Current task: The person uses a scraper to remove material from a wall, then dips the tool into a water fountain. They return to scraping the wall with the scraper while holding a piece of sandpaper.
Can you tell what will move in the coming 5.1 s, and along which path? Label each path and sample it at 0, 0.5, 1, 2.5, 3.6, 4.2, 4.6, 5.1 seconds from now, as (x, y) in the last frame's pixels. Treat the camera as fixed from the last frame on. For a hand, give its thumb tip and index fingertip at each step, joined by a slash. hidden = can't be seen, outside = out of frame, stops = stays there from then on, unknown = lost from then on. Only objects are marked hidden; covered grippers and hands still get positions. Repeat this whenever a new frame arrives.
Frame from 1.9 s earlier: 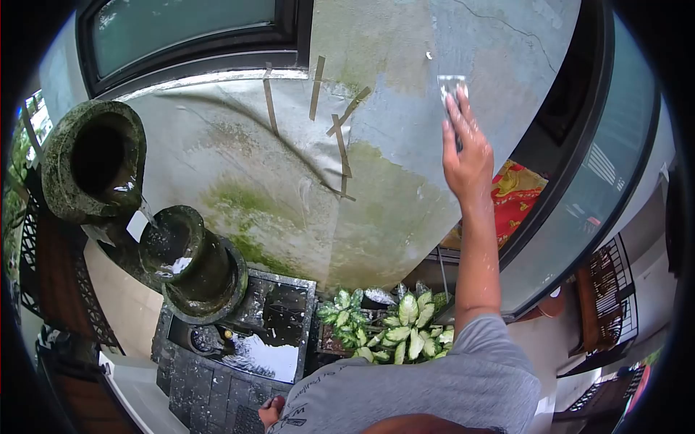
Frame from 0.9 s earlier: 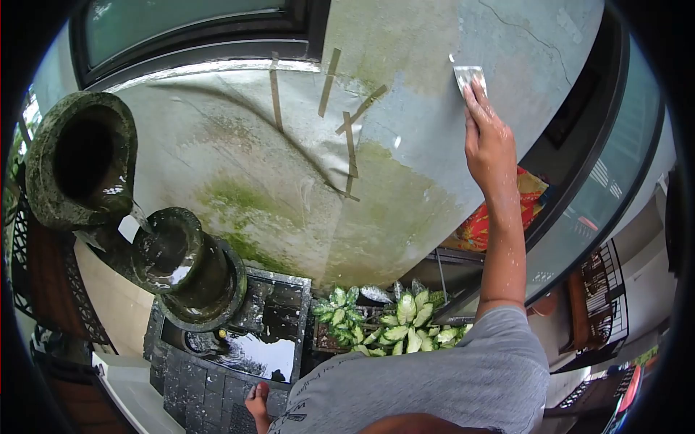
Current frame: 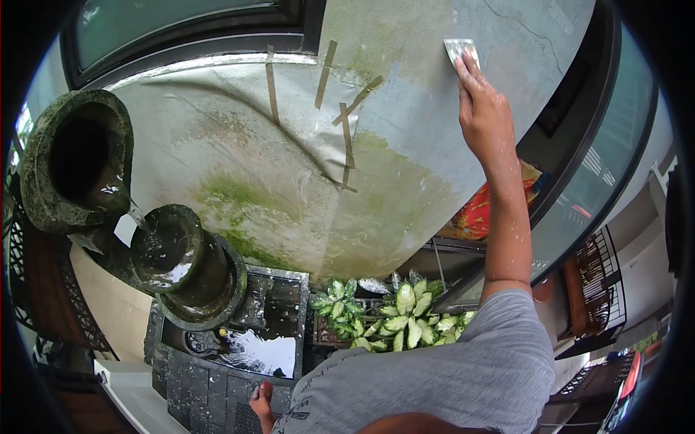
metal scraper with blue-grey handle: (465, 63) (463, 63) (462, 53) (460, 56) hidden (458, 16) (458, 20) (460, 6)
right hand: (466, 85)/(458, 59) (461, 84)/(456, 60) (461, 69)/(454, 46) (459, 66)/(452, 46) unknown

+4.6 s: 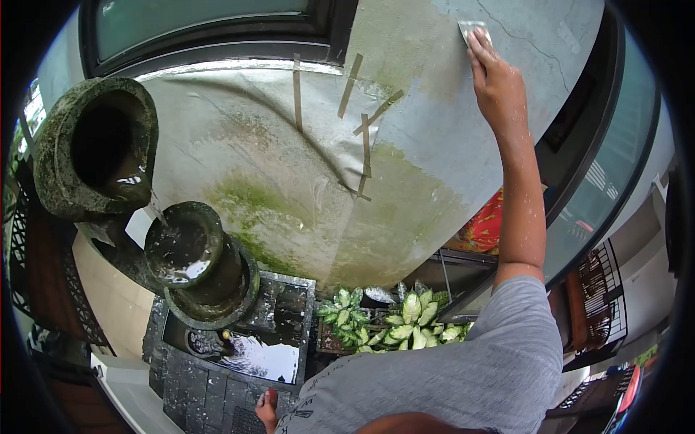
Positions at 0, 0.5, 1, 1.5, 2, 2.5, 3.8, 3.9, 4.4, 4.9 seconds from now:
metal scraper with blue-grey handle: (476, 41) (478, 28) (467, 8) (420, 319) (394, 371) (365, 417) outside outside outside hidden
reddish-brown piece of sandpaper: (271, 397) (275, 400) (275, 401) (279, 417) (276, 419) outside outside outside hidden hidden
left hand: (268, 392)/(267, 392) (266, 394)/(268, 393) (268, 392)/(273, 390) (273, 409)/(273, 408) (273, 409)/(271, 415) outside outside outside unknown
right hand: (476, 58)/(472, 38) (476, 40)/(473, 22) (466, 24)/(460, 6) (412, 318)/(419, 320) (392, 397)/(398, 393) (366, 426)/(370, 422) outside outside outside outside

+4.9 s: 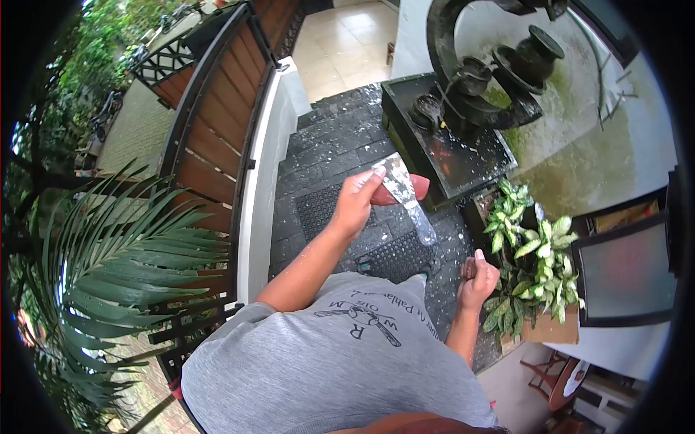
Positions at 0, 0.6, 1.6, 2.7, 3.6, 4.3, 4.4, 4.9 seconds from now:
metal scraper with blue-grey handle: (408, 200) (410, 201) (409, 203) (338, 218) (324, 251) (332, 232) (337, 227) (324, 245)
reddish-brown piece of sandpaper: (400, 190) (403, 192) (402, 194) (337, 211) (319, 247) (327, 228) (330, 225) (318, 245)
left hand: (381, 169)/(401, 176) (384, 171)/(402, 176) (381, 173)/(399, 176) (323, 198)/(334, 201) (311, 237)/(315, 240) (317, 221)/(322, 225) (320, 216)/(325, 220) (307, 236)/(312, 238)
right hand: (480, 253)/(473, 279) (480, 256)/(475, 283) (480, 256)/(475, 282) (434, 337)/(428, 343) (452, 298)/(449, 299) (448, 302)/(446, 305) (451, 303)/(448, 306) (443, 323)/(438, 324)

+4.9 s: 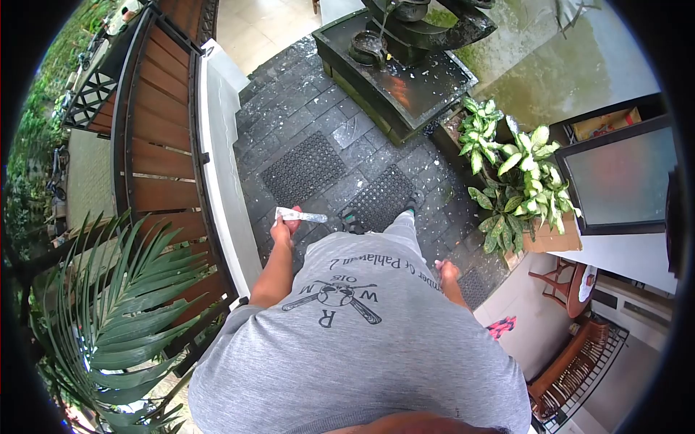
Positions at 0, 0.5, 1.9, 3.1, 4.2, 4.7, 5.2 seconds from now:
metal scraper with blue-grey handle: (300, 216) (330, 190) (481, 184) (408, 77) (381, 86) (409, 81) (480, 129)
reddish-brown piece of sandpaper: (293, 218) (321, 193) (350, 224) (332, 143) (360, 183) (345, 201) (319, 137)
left hand: (279, 213)/(285, 212) (308, 185)/(314, 184) (341, 216)/(344, 218) (323, 136)/(325, 142) (346, 178)/(350, 185) (333, 194)/(338, 197) (317, 127)/(316, 134)
right hand: (443, 259)/(439, 261) (432, 226)/(429, 230) (485, 189)/(483, 184) (411, 80)/(408, 77) (382, 87)/(380, 86) (409, 83)/(409, 80) (486, 129)/(482, 130)

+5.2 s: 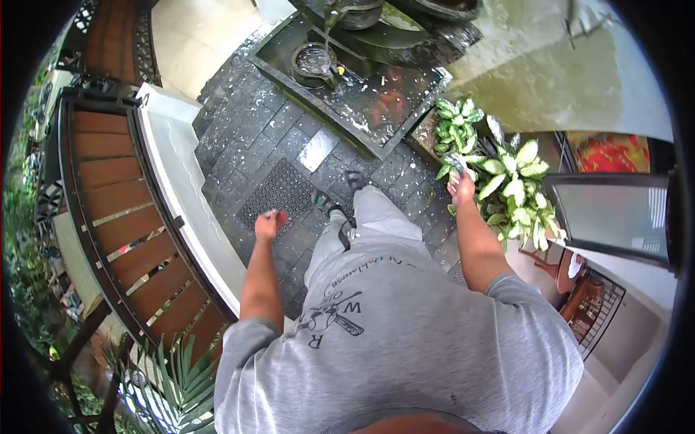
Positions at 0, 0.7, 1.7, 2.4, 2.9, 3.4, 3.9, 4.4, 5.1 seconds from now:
metal scraper with blue-grey handle: (457, 168) (480, 223) (512, 196) (537, 207) (546, 209) (551, 212) (553, 214) (552, 239) hidden
reddish-brown piece of sandpaper: (281, 218) (363, 214) (504, 209) (544, 203) (537, 208) (539, 203) (551, 212) (551, 223) (350, 234)
left hand: (276, 210)/(277, 213) (359, 211)/(355, 208) (504, 208)/(500, 199) (548, 205)/(544, 194) (547, 209)/(548, 198) (549, 204)/(548, 197) (565, 212)/(560, 205) (561, 232)/(557, 221) (356, 235)/(345, 232)
right hand: (464, 170)/(460, 168) (488, 226)/(482, 223) (521, 218)/(512, 210) (546, 231)/(537, 221) (556, 233)/(546, 221) (559, 236)/(550, 225) (560, 238)/(551, 227) (546, 243)/(541, 241) (474, 252)/(474, 252)

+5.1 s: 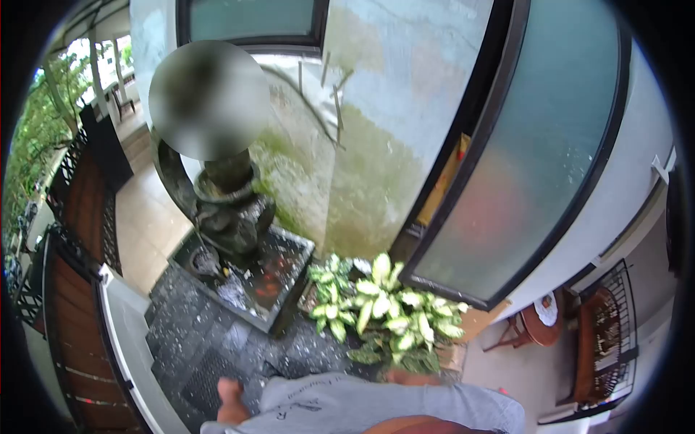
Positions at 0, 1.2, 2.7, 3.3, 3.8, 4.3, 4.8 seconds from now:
metal scraper with blue-grey handle: hidden hidden hidden (304, 337) (298, 329) (293, 322) (316, 310)
reddish-brown piece of sandpaper: (237, 386) hidden hidden (228, 351) (221, 343) (214, 335) hidden
left hand: (240, 387)/(233, 386) (245, 396)/(240, 399) (250, 406)/(244, 410) (223, 344)/(221, 348) (217, 366)/(217, 369) (212, 328)/(211, 335) (210, 365)/(207, 367)
right hand: (382, 381)/(384, 381) (357, 368)/(365, 374) (366, 393)/(366, 391) (301, 340)/(302, 340) (331, 352)/(336, 351) (287, 324)/(293, 324) (313, 318)/(319, 305)

